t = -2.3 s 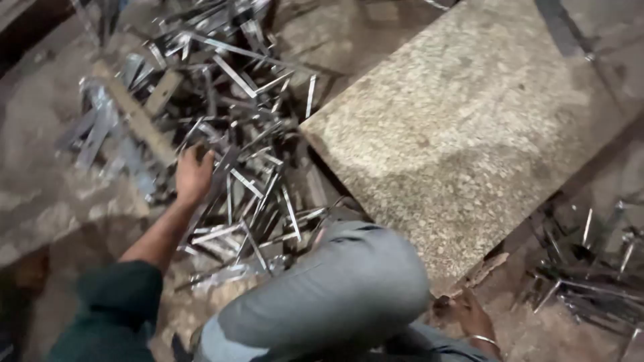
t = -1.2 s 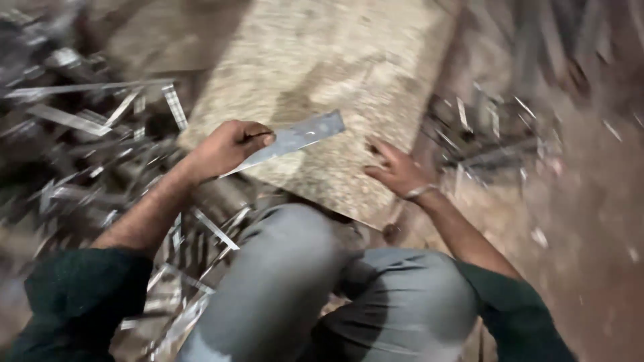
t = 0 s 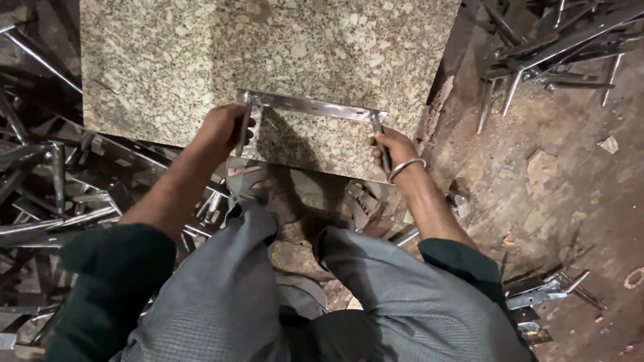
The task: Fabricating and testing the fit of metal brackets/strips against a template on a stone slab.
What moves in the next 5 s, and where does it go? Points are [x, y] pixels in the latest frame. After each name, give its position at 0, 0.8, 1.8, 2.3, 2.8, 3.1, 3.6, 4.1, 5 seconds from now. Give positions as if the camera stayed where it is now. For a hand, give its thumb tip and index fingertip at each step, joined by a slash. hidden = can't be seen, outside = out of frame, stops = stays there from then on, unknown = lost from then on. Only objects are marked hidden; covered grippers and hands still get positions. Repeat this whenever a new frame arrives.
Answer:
short steel bracket with two rods: [312, 107] [262, 65] [302, 48] [300, 43] [306, 43] [310, 21] outside outside outside
left hand: [242, 106]/[250, 113] [250, 25]/[278, 48] [243, 138]/[238, 109] [243, 154]/[243, 128] [243, 145]/[242, 119] [237, 126]/[240, 98] [229, 68]/[231, 39] [234, 67]/[230, 34] [241, 47]/[236, 48]
right hand: [377, 134]/[373, 132] [356, 142]/[350, 134] [360, 148]/[371, 118] [356, 148]/[369, 117] [355, 150]/[367, 119] [356, 140]/[371, 104] [363, 104]/[365, 59] [358, 94]/[369, 52] [357, 97]/[367, 55]

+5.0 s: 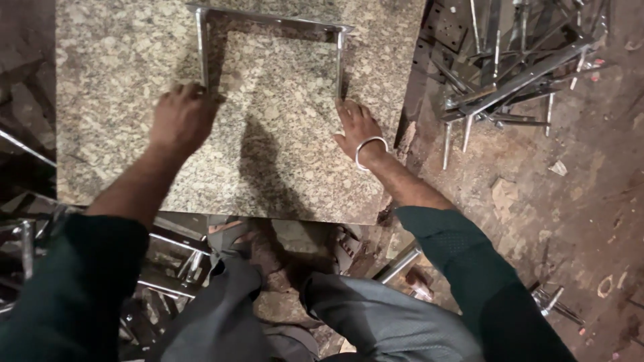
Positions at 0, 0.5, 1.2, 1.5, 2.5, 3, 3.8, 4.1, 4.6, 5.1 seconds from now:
short steel bracket with two rods: [272, 19] [272, 15] [283, 119] [308, 131] [392, 233] [394, 221] [289, 104] [287, 102] [293, 74] [291, 75]
large steel-handled hammer: [406, 257] [406, 257] [406, 257] [403, 270] [483, 271] [466, 280] [484, 317] stops
left hand: [218, 105]/[213, 106] [212, 91]/[196, 93] [255, 154]/[257, 154] [297, 169]/[284, 175] [381, 255]/[362, 258] [385, 245]/[367, 249] [245, 106]/[237, 98] [240, 176]/[218, 180] [228, 159]/[221, 140] [226, 174]/[227, 160]
right hand: [334, 138]/[339, 100] [338, 143]/[343, 102] [392, 285]/[399, 283] [379, 284]/[388, 284] [435, 277]/[424, 281] [414, 281]/[407, 287] [352, 194]/[357, 164] [344, 186]/[348, 159] [345, 173]/[352, 143] [346, 172]/[354, 144]

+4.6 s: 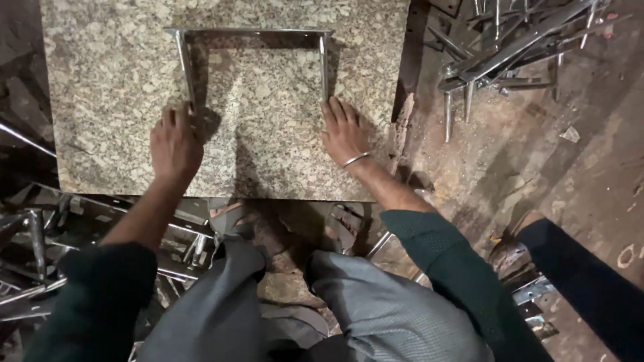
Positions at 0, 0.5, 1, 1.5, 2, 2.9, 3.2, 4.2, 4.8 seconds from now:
short steel bracket with two rods: [252, 31] [250, 33] [250, 31] [271, 106] [270, 134] [269, 133] [270, 134] [259, 35] [256, 35]
left hand: [194, 126]/[185, 107] [194, 142]/[195, 127] [201, 124]/[185, 119] [201, 105]/[179, 116] [199, 85]/[186, 60] [188, 87]/[190, 57] [191, 86]/[190, 57] [195, 115]/[193, 106] [198, 135]/[195, 117]
right hand: [321, 137]/[324, 104] [321, 135]/[325, 105] [319, 132]/[325, 101] [353, 92]/[355, 92] [340, 97]/[337, 64] [349, 89]/[333, 56] [346, 93]/[332, 56] [342, 109]/[338, 91] [345, 128]/[332, 106]

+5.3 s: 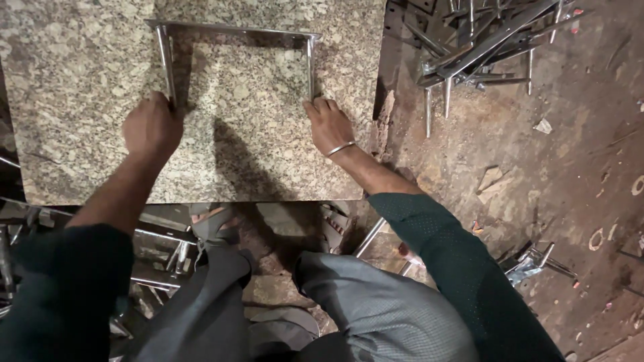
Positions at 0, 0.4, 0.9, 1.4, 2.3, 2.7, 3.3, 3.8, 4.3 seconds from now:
short steel bracket with two rods: [235, 29] [246, 65] [252, 110] [258, 141] [263, 135] [263, 134] [265, 139] [268, 146] [267, 152]
left hand: [180, 106]/[165, 109] [198, 138]/[182, 157] [156, 52]/[148, 70] [189, 129]/[181, 137] [208, 145]/[190, 156] [196, 155]/[197, 147] [201, 160]/[200, 140] [219, 164]/[221, 143] [225, 161]/[217, 159]
right hand: [315, 119]/[305, 102] [332, 101]/[334, 100] [322, 74]/[332, 47] [333, 114]/[340, 93] [316, 130]/[322, 121] [324, 132]/[323, 113] [322, 134]/[324, 120] [274, 179]/[285, 128] [275, 153]/[274, 133]

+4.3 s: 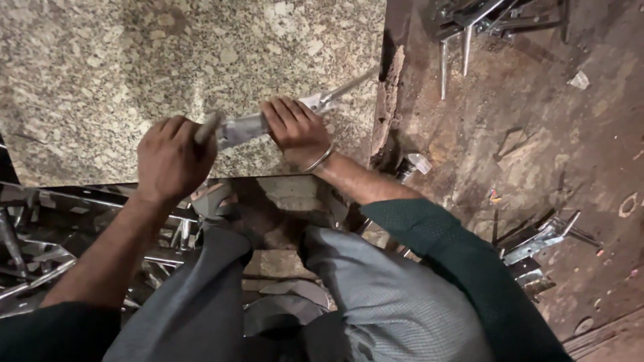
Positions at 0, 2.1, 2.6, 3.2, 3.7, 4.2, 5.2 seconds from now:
short steel bracket with two rods: [257, 125] [563, 260] hidden hidden hidden hidden hidden
long steel bracket with two rods: hidden hidden hidden outside outside outside [198, 38]
left hand: [210, 137]/[202, 135] [162, 136]/[171, 135] [139, 175]/[133, 167] outside outside outside [119, 129]/[151, 122]
right hand: [266, 125]/[263, 103] outside [343, 160]/[342, 124] [324, 164]/[315, 136] [331, 164]/[321, 137] [337, 159]/[325, 132] [390, 53]/[376, 54]

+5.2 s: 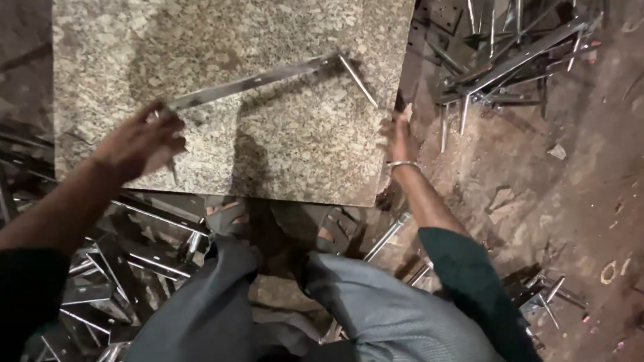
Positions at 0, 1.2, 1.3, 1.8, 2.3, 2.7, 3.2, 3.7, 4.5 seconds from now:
long steel bracket with two rods: [252, 81] [318, 105] [324, 110] [317, 90] [269, 73] [265, 46] [267, 43] [265, 47] [271, 3]
left hand: [165, 147]/[194, 144] [270, 197]/[277, 184] [292, 209]/[300, 197] [223, 129]/[221, 116] [178, 128]/[161, 125] [180, 121]/[165, 124] [176, 154]/[173, 131] [180, 149]/[178, 142] [176, 103]/[173, 73]
right hand: [404, 115]/[390, 113] [304, 173]/[294, 192] [302, 168]/[293, 181] [354, 160]/[354, 140] [361, 130]/[365, 135] [369, 122]/[370, 103] [352, 142]/[368, 116] [352, 143]/[366, 115] [352, 125]/[367, 88]

